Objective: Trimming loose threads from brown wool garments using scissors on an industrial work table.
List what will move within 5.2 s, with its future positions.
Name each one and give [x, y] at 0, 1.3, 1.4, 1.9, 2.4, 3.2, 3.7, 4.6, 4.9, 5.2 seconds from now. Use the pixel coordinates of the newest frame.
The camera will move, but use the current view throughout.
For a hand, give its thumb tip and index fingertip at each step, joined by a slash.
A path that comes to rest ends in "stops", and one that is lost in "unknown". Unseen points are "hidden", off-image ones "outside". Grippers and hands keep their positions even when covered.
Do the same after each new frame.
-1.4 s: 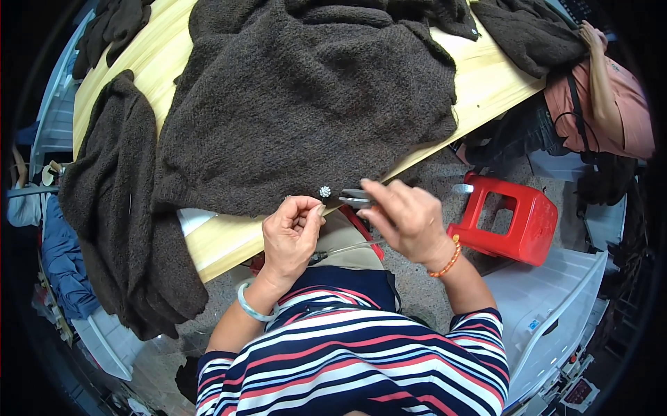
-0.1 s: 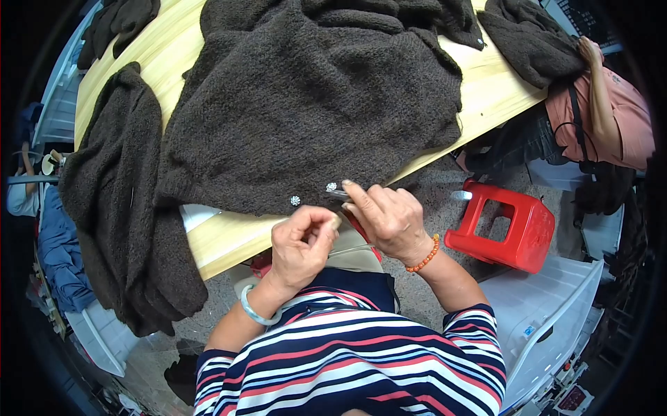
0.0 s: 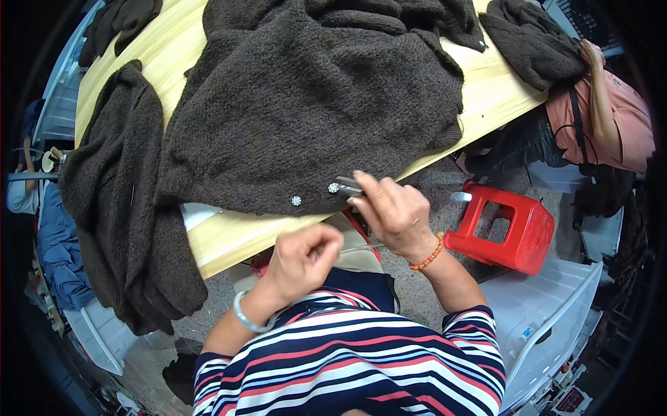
orange-handled thread snips: [351, 186] [339, 170] [338, 170] [336, 170] [336, 170] [268, 203] [296, 185] [336, 173] [417, 162] [378, 181]
brown wool cardigan with sparkly buttons: [315, 120] [298, 118] [301, 116] [291, 120] [297, 117] [295, 111] [288, 113] [284, 119] [317, 122] [322, 121]
left hand: [333, 244]/[331, 244] [250, 235]/[249, 223] [246, 238]/[244, 228] [279, 224]/[271, 208] [266, 205]/[262, 212] [253, 212]/[239, 190] [228, 212]/[232, 221] [202, 225]/[198, 204] [175, 224]/[172, 204] [172, 220]/[169, 201]
right hand: [358, 201]/[361, 172] [325, 190]/[319, 184] [325, 189]/[319, 184] [326, 185]/[319, 182] [325, 184]/[318, 182] [279, 209]/[275, 193] [283, 204]/[283, 200] [321, 187]/[316, 188] [394, 160]/[393, 164] [371, 185]/[374, 168]

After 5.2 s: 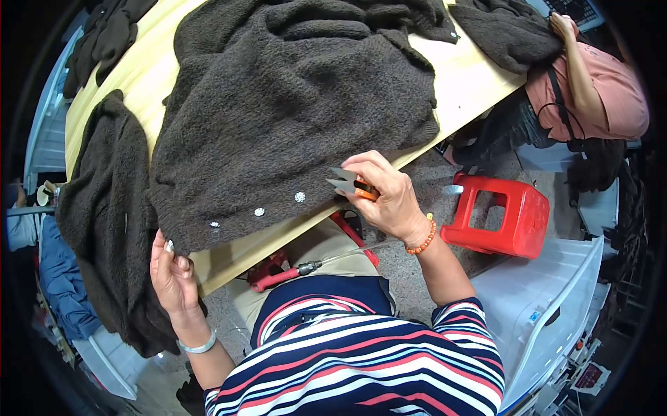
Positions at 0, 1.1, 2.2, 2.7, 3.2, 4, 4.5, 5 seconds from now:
orange-handled thread snips: [355, 186] [293, 218] [262, 245] [268, 217] [262, 260] [196, 287] [268, 124] [290, 26]
brown wool cardigan with sparkly buttons: [292, 135] [229, 145] [243, 142] [232, 138] [241, 141] [254, 225] [113, 217] [127, 206]
left hand: [165, 245]/[160, 227] [196, 245]/[189, 227] [217, 252]/[201, 235] [211, 250]/[198, 235] [179, 213]/[163, 179] [201, 268]/[170, 240] unknown
right hand: [349, 191]/[349, 174] [292, 229]/[281, 210] [255, 245]/[244, 244] [254, 231]/[251, 223] [269, 267]/[241, 258] [185, 318]/[150, 281] [223, 138]/[202, 97] [273, 41]/[310, 10]

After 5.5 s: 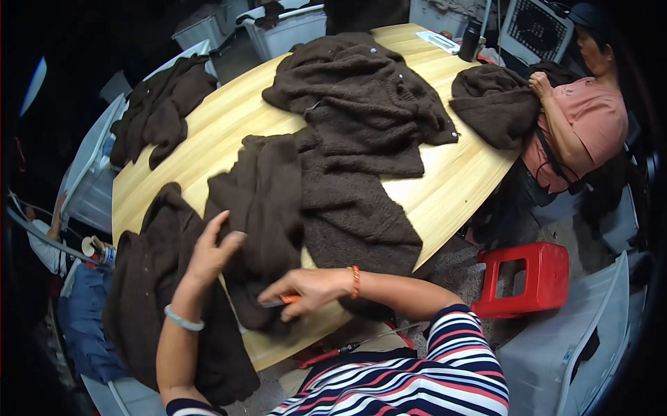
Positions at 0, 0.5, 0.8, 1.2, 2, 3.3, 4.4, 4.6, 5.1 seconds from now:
orange-handled thread snips: [281, 301] [355, 245] [399, 203] [347, 240] [358, 215] [398, 222] [352, 233] [353, 234] [357, 238]
brown wool cardigan with sparkly buttons: [261, 224] [262, 259] [253, 262] [257, 262] [276, 267] [315, 221] [306, 216] stops
left hand: [235, 240]/[224, 216] [215, 241]/[217, 226] [172, 269]/[160, 256] [259, 309]/[246, 289] [223, 293]/[219, 280] [231, 249]/[225, 238] [242, 258]/[228, 246] [290, 268]/[274, 257] [320, 259]/[304, 255]
right hand: [288, 313]/[265, 295] [357, 252]/[355, 226] [405, 208]/[402, 192] [347, 240]/[335, 235] [351, 218]/[343, 203] [387, 225]/[386, 206] [345, 238]/[344, 227] [346, 238]/[345, 227] [350, 242]/[347, 230]

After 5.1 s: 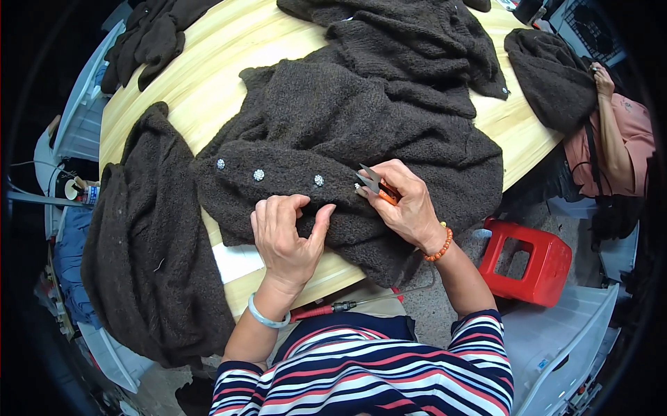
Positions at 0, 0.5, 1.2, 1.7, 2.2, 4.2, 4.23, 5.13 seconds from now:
orange-handled thread snips: [377, 187] [368, 202] [330, 196] [329, 205] [314, 198] [320, 233] [320, 232] [396, 192]
brown wool cardigan with sparkly buttons: [318, 151] [319, 151] [319, 152] [318, 152] [349, 154] [319, 160] [320, 160] [328, 154]
left hand: [328, 209]/[307, 203] [307, 213]/[304, 210] [311, 223]/[309, 220] [307, 225]/[304, 221] [301, 239]/[300, 238] [307, 255]/[306, 249] [308, 256]/[308, 250] [345, 204]/[342, 200]
right hand: [368, 191]/[367, 174] [363, 213]/[363, 179] [340, 213]/[340, 179] [341, 219]/[340, 185] [323, 214]/[324, 185] [334, 244]/[328, 215] [333, 244]/[328, 215] [394, 201]/[397, 179]

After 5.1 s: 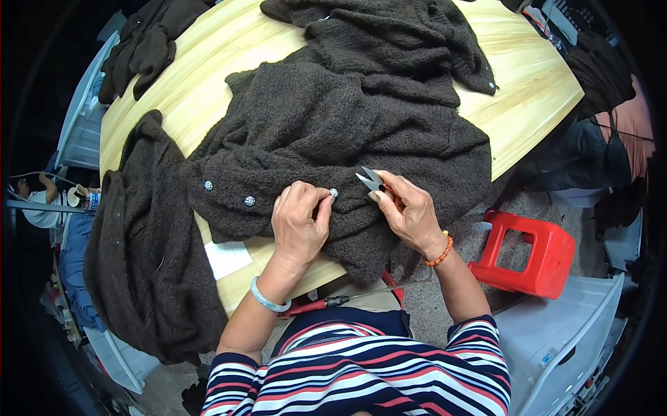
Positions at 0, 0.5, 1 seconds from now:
orange-handled thread snips: [377, 185] [347, 212] [348, 201]
left hand: [326, 199]/[323, 195] [317, 214]/[316, 211] [336, 238]/[334, 236]
right hand: [375, 194]/[378, 172] [359, 226]/[356, 196] [360, 214]/[356, 186]

